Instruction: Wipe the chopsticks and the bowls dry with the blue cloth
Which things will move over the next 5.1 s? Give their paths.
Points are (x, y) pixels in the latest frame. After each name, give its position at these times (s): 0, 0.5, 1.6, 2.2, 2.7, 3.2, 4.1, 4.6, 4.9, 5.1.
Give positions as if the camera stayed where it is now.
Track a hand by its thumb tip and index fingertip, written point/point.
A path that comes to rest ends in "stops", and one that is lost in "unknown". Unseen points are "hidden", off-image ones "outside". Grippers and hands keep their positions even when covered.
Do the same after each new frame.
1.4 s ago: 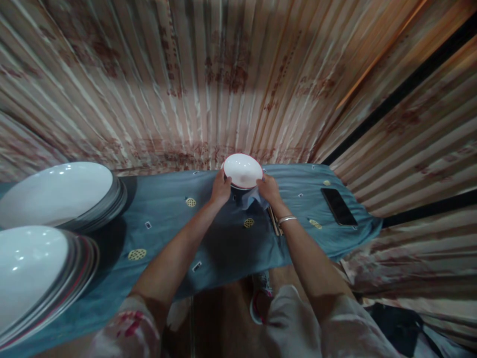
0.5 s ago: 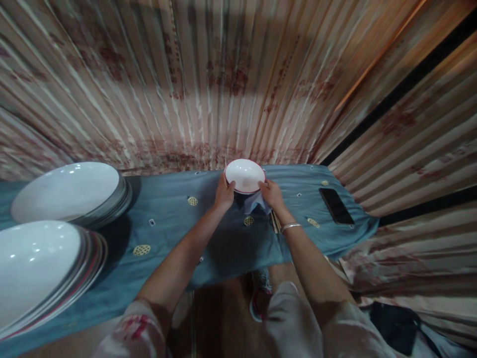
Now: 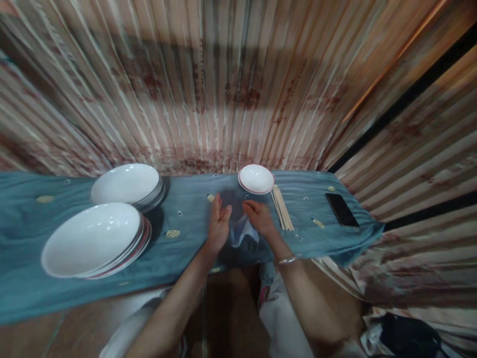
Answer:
white bowl: (92, 239) (92, 239) (125, 219) (197, 220) (217, 229) (221, 231) (217, 232) (223, 232) stops
light blue cloth: (243, 231) (177, 240) (164, 246) (230, 250) (220, 231) (220, 236) (216, 206) (230, 217) (230, 227) (229, 235)
left hand: (229, 205)/(220, 193) (154, 232)/(171, 222) (143, 237)/(155, 226) (195, 237)/(190, 223) (211, 240)/(200, 224) (209, 236)/(198, 221) (208, 234)/(203, 221) (213, 235)/(206, 221) stops
right hand: (244, 205)/(239, 204) (166, 212)/(164, 220) (153, 213)/(170, 220) (226, 219)/(229, 230) (227, 234)/(223, 221) (223, 251)/(212, 239) (220, 224)/(211, 210) (233, 228)/(228, 220) (235, 236)/(231, 234) (232, 246)/(226, 247)

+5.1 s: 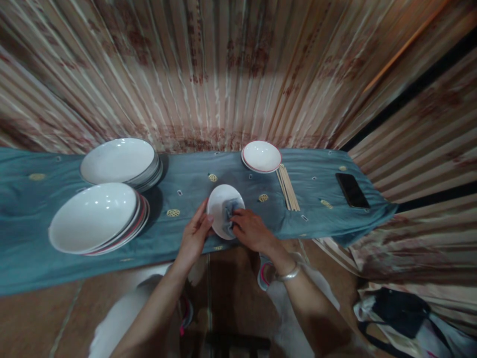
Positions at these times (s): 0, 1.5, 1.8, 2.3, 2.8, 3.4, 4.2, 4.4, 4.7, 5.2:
light blue cloth: (231, 215) (228, 207) (227, 218) (220, 229) (217, 202) (225, 194) (239, 219) (241, 230) (237, 239) (221, 235)
right hand: (234, 226)/(228, 226) (233, 218)/(228, 218) (233, 225)/(225, 228) (218, 227)/(211, 225) (219, 209)/(211, 195) (230, 204)/(225, 191) (244, 216)/(243, 220) (244, 222)/(243, 226) (239, 232)/(237, 238) (220, 229)/(219, 232)

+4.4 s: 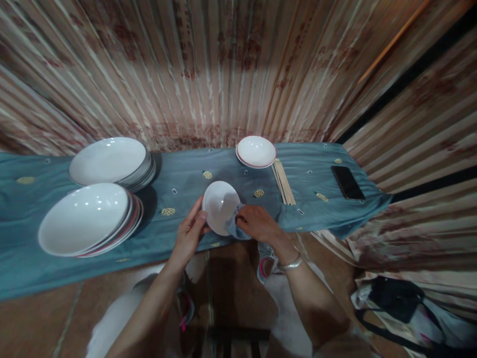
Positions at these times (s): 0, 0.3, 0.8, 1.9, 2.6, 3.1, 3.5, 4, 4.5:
light blue cloth: (236, 226) (233, 235) (215, 231) (218, 190) (232, 200) (229, 217) (226, 225) (213, 206) (221, 201)
right hand: (240, 218)/(238, 222) (234, 228)/(233, 234) (214, 226)/(214, 229) (218, 203)/(215, 186) (235, 211)/(230, 209) (232, 222)/(228, 225) (228, 225)/(217, 228) (217, 220)/(205, 206) (222, 216)/(216, 209)

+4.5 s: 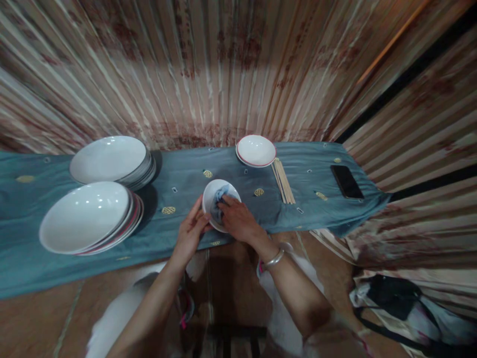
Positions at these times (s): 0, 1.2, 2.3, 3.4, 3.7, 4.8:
light blue cloth: (221, 200) (217, 218) (225, 194) (226, 230) (221, 226) (213, 187)
right hand: (222, 214)/(216, 207) (218, 217)/(205, 218) (232, 200)/(227, 195) (227, 225)/(223, 228) (221, 223)/(215, 225) (219, 187)/(214, 182)

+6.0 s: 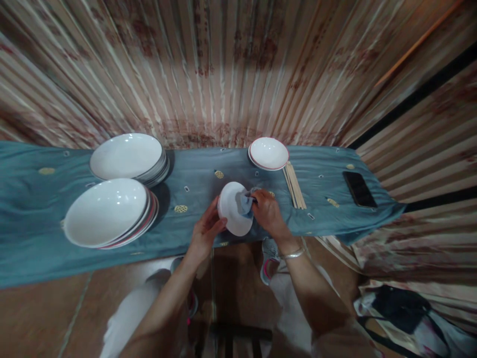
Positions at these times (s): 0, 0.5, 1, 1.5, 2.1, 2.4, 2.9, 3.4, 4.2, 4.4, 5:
light blue cloth: (245, 202) (249, 212) (247, 231) (233, 231) (225, 214) (229, 203) (234, 193) (237, 197) (247, 217) (251, 225) (242, 230)
right hand: (254, 201)/(248, 199) (259, 214)/(248, 215) (246, 235)/(241, 229) (233, 232)/(232, 229) (225, 209)/(229, 212) (227, 199)/(229, 204) (234, 187)/(237, 196) (240, 192)/(244, 195) (249, 212)/(253, 213) (249, 218)/(254, 220) (240, 229)/(232, 230)

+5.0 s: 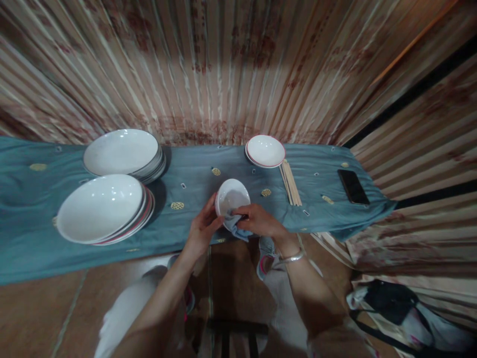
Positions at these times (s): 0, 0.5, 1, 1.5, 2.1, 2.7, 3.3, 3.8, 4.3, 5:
light blue cloth: (238, 226) (226, 201) (231, 198) (231, 210) (231, 212) (228, 194) (239, 186) (243, 199) (249, 221) (239, 233)
right hand: (236, 225)/(229, 226) (227, 208)/(218, 201) (236, 204)/(231, 201) (235, 216)/(233, 215) (225, 215)/(222, 214) (223, 188)/(223, 194) (236, 182)/(239, 193) (243, 196)/(247, 206) (243, 218)/(248, 223) (235, 229)/(235, 230)

